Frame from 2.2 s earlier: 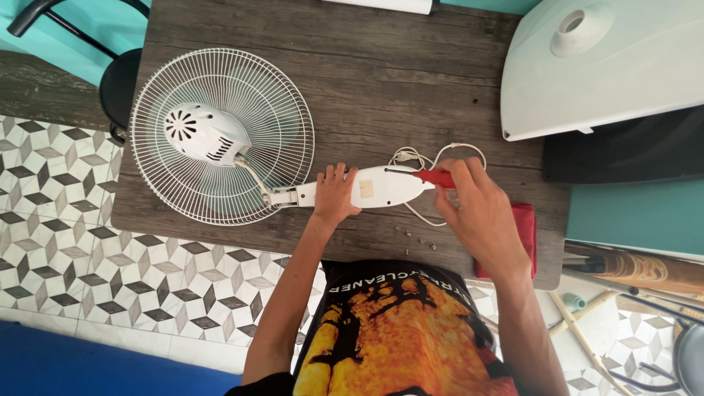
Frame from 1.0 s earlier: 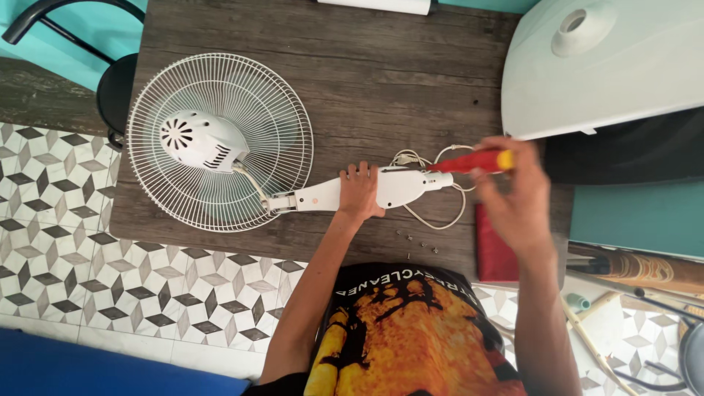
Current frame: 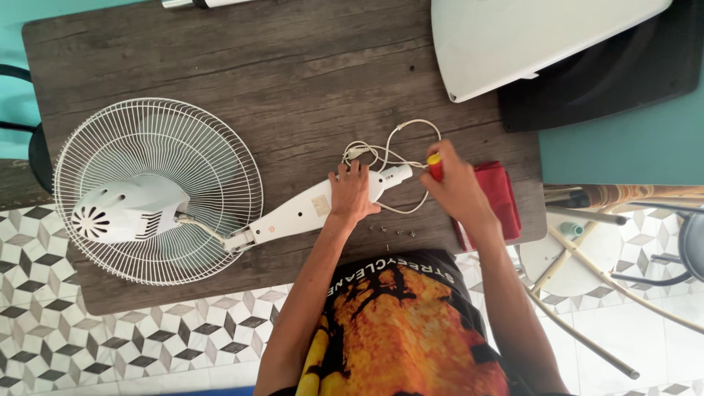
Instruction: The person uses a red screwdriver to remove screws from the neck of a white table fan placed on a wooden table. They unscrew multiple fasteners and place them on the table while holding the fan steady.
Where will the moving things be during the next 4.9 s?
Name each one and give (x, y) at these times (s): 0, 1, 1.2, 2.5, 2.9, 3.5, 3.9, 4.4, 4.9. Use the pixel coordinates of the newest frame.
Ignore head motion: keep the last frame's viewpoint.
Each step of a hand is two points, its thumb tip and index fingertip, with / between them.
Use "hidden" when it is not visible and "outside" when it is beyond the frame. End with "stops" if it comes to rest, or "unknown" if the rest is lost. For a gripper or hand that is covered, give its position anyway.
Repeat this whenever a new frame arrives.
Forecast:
white table fan: (205, 211) (197, 217) (198, 220) (189, 222) (191, 221) (190, 223) (193, 217) (183, 223) (181, 224)
red screwdriver with yellow cap: (436, 169) (445, 206) (446, 205) (348, 272) (328, 278) (318, 291) (332, 281) (327, 294) (279, 303)
left hand: (375, 210)/(363, 170) (372, 211)/(363, 165) (343, 228)/(331, 172) (323, 240)/(310, 195) (325, 237)/(311, 195) (325, 239)/(310, 195) (328, 237)/(315, 194) (280, 257)/(260, 209) (255, 253)/(238, 231)
right hand: (424, 173)/(432, 153) (390, 187)/(396, 174) (390, 189)/(396, 178) (352, 274)/(374, 266) (327, 288)/(347, 272) (330, 312)/(318, 289) (338, 293)/(360, 287) (340, 316)/(346, 300) (298, 321)/(306, 313)

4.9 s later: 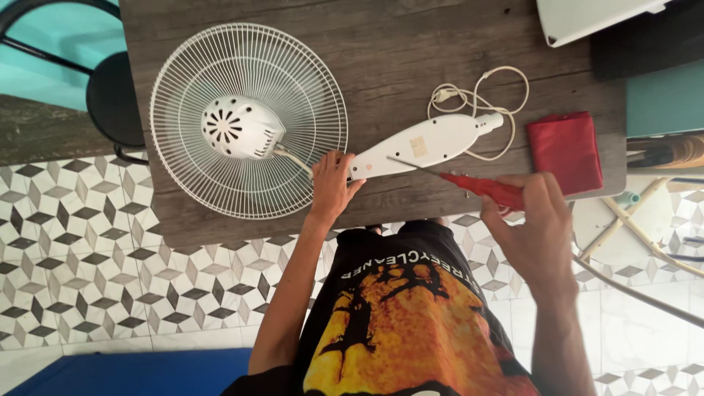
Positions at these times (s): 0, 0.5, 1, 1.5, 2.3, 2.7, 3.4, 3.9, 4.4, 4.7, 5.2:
red screwdriver with yellow cap: (468, 183) (473, 189) (468, 198) (459, 195) (422, 206) (418, 201) (418, 201) (421, 193) (415, 196) (412, 200) (416, 177)
right hand: (487, 200)/(506, 187) (492, 205)/(513, 191) (481, 213)/(504, 205) (469, 214)/(484, 205) (436, 218)/(459, 213) (431, 215)/(456, 209) (431, 211)/(457, 207) (437, 214)/(448, 198) (431, 221)/(443, 187) (423, 222)/(435, 193) (435, 186)/(446, 168)

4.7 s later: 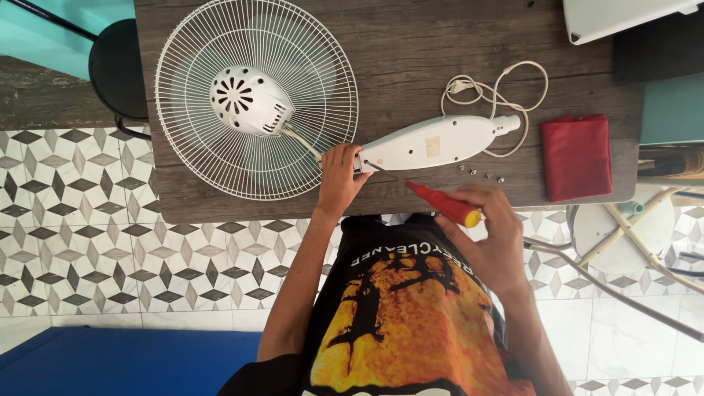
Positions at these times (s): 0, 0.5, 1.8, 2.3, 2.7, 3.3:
red screwdriver with yellow cap: (429, 196) (435, 172) (495, 162) (491, 195) (499, 173) (490, 147)
left hand: (371, 173)/(359, 149) (375, 174)/(359, 147) (428, 159)/(411, 117) (432, 142)/(415, 130) (427, 136)/(415, 130) (436, 142)/(420, 126)
right hand: (438, 219)/(454, 191) (454, 183)/(466, 166) (480, 164)/(489, 147) (443, 173)/(452, 136) (437, 164)/(444, 133) (457, 151)/(485, 123)

